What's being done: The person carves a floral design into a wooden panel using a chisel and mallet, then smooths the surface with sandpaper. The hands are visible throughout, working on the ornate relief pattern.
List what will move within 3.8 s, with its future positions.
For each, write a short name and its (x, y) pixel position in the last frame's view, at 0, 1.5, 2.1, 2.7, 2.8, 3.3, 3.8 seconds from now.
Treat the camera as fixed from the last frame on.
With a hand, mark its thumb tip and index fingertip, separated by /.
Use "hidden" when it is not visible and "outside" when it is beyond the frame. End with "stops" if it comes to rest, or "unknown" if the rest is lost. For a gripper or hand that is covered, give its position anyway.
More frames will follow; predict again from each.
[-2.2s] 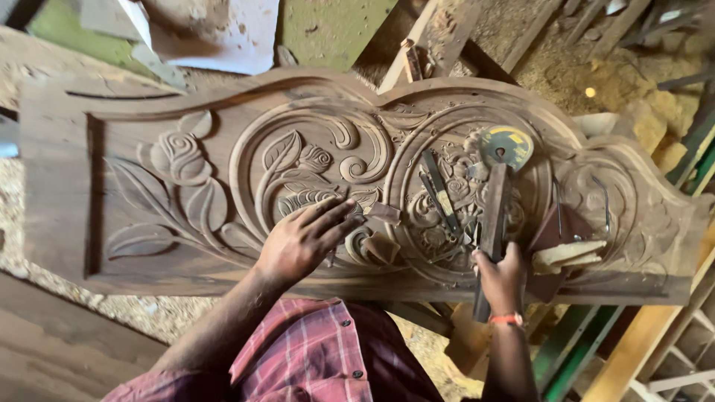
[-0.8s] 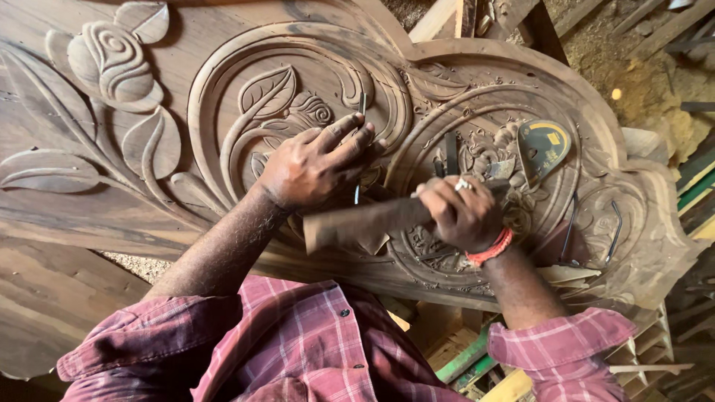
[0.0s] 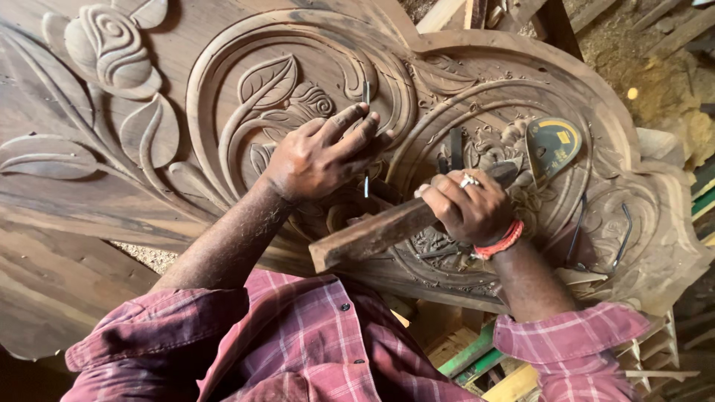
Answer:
dark wooden mallet stick: (411, 218) (416, 194) (431, 189) (430, 198) (433, 192) (436, 221) (474, 218)
thin metal chisel: (366, 140) (365, 133) (367, 131) (369, 124) (365, 122) (130, 89) hidden
left hand: (361, 161)/(389, 141) (365, 158)/(392, 142) (367, 160)/(392, 135) (360, 152)/(389, 127) (368, 156)/(385, 124) (148, 70)/(152, 58) (287, 48)/(283, 40)
right hand: (419, 190)/(427, 178) (424, 182)/(435, 173) (436, 165)/(445, 162) (432, 165)/(446, 162) (433, 165)/(448, 163) (445, 213)/(470, 213) (444, 245)/(461, 228)

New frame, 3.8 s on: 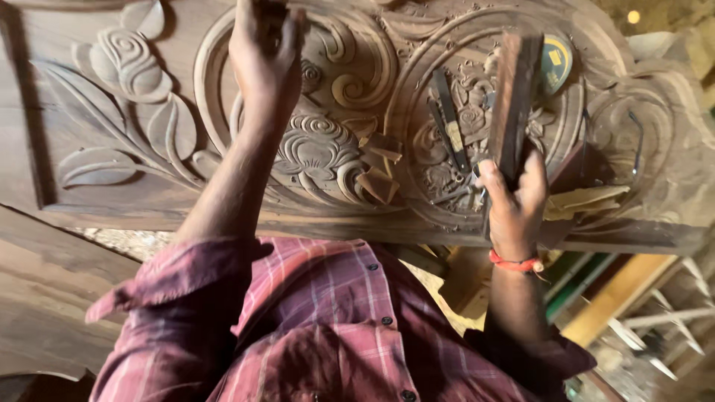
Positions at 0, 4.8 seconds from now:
left hand: (295, 12)/(290, 6) (329, 27)/(328, 30)

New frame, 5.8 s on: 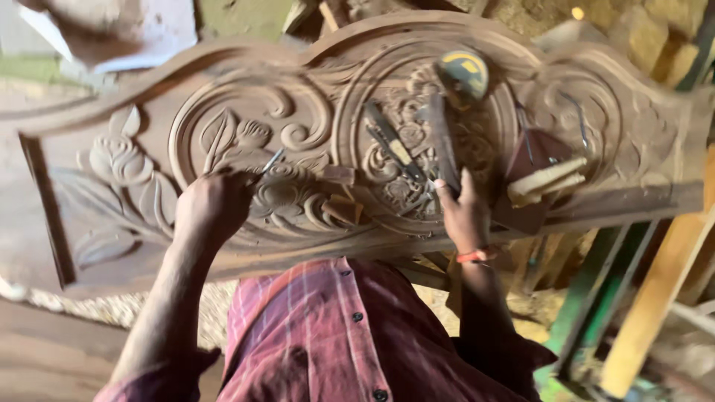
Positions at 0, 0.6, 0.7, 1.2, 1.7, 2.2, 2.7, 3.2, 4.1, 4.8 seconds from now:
dark wooden mallet stick: (446, 156) (437, 149) (435, 150) (459, 154) (475, 138) stops
thin metal chisel: (259, 174) (241, 194) (237, 205) stops
small blue-green abrasive scraper piece: hidden hidden hidden hidden hidden (289, 209) (279, 95) (269, 93) (241, 85) (258, 85)
left hand: (253, 184)/(253, 182) (228, 202)/(241, 204) (212, 204)/(231, 205) (204, 220)/(215, 215) (251, 235)/(267, 227) (289, 202)/(296, 192) (195, 150)/(168, 129) (199, 145)/(174, 129) (201, 148)/(181, 135) (195, 147)/(172, 131)
right hand: (441, 181)/(462, 168) (444, 177)/(460, 161) (446, 182)/(462, 166) (430, 165)/(434, 164) (306, 239)/(307, 235) (295, 212)/(300, 195) (293, 100)/(301, 100) (284, 93)/(285, 90) (265, 89)/(266, 86) (271, 84)/(277, 80)

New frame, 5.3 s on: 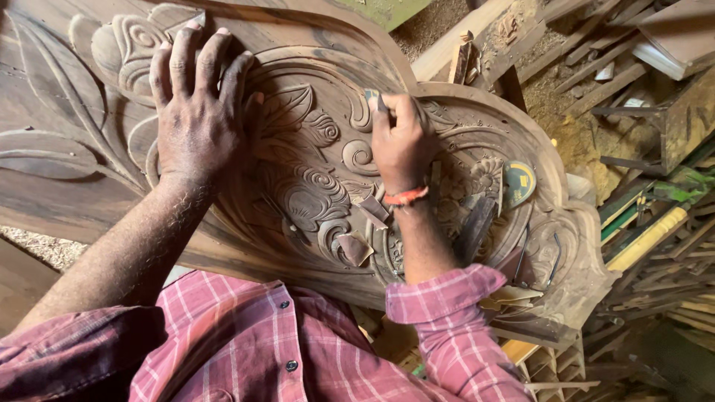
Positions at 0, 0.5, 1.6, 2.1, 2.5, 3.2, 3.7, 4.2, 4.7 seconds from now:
small blue-green abrasive scraper piece: (374, 100) (358, 82) (349, 72) (372, 110) (409, 155) (383, 138) (397, 123) (392, 132) (396, 118)
left hand: (254, 96)/(240, 59) (256, 95)/(241, 58) (257, 90)/(240, 52) (250, 78)/(236, 30) (244, 62)/(230, 7) (245, 47)/outside (252, 49)/outside (259, 45)/outside (258, 50)/outside
right hand: (376, 99)/(385, 100) (370, 79)/(367, 78) (374, 59)/(365, 69) (371, 100)/(378, 108) (402, 155)/(401, 157) (382, 136)/(388, 144) (389, 135)/(394, 136) (398, 132)/(400, 131) (392, 129)/(399, 127)

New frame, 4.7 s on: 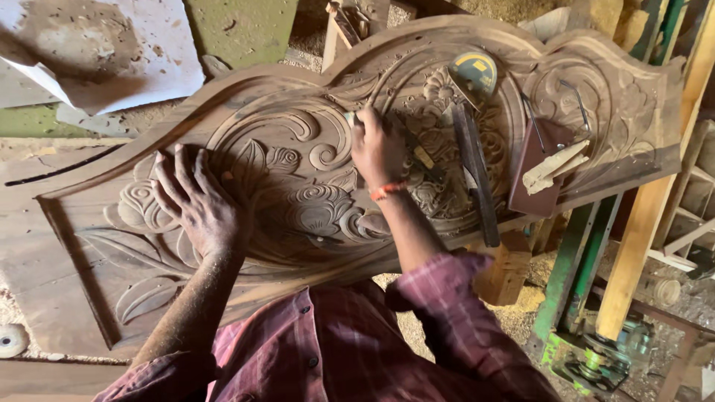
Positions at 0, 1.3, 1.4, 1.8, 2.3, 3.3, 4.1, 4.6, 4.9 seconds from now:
small blue-green abrasive scraper piece: (353, 119) (354, 117) (351, 109) (342, 96) (348, 111) (314, 92) (347, 123) (343, 143) (345, 159)
left hand: (227, 173)/(198, 151) (224, 169)/(196, 146) (223, 170)/(194, 146) (222, 170)/(194, 147) (223, 169)/(195, 146) (220, 171)/(193, 147) (214, 177)/(185, 151) (204, 175)/(170, 148) (199, 175)/(160, 147)
right hand: (358, 128)/(360, 124) (357, 116)/(358, 107) (352, 110)/(353, 103) (349, 104)/(350, 101) (355, 114)/(357, 104) (322, 91)/(321, 89) (349, 123)/(353, 119) (339, 145)/(344, 143) (336, 147)/(338, 158)

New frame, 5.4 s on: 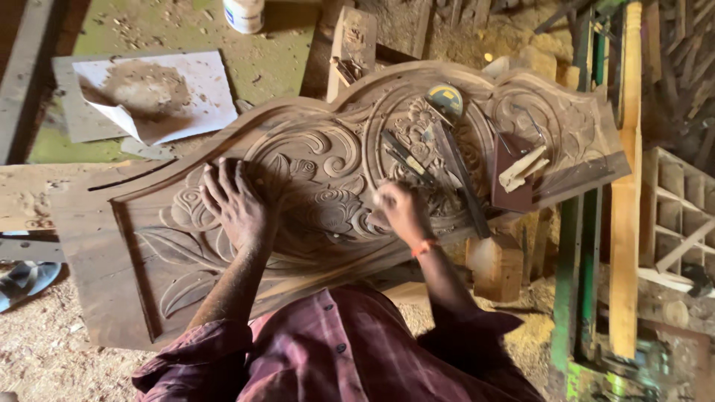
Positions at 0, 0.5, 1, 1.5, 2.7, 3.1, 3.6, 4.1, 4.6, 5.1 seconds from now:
small blue-green abrasive scraper piece: (391, 179) (416, 192) (357, 189) (339, 192) (306, 170) (304, 161) (305, 157) (309, 162) (307, 155) (307, 145)
left hand: (271, 182)/(235, 162) (308, 244)/(282, 215) (314, 253)/(291, 224) (275, 228)/(262, 198) (267, 209)/(253, 178) stops
right hand: (376, 196)/(379, 196) (416, 196)/(417, 192) (358, 193)/(355, 192) (335, 192)/(337, 192) (300, 177)/(310, 167) (300, 172)/(309, 160) (303, 168)/(309, 155) (310, 166)/(313, 154) (311, 156)/(311, 147) (314, 152)/(312, 142)

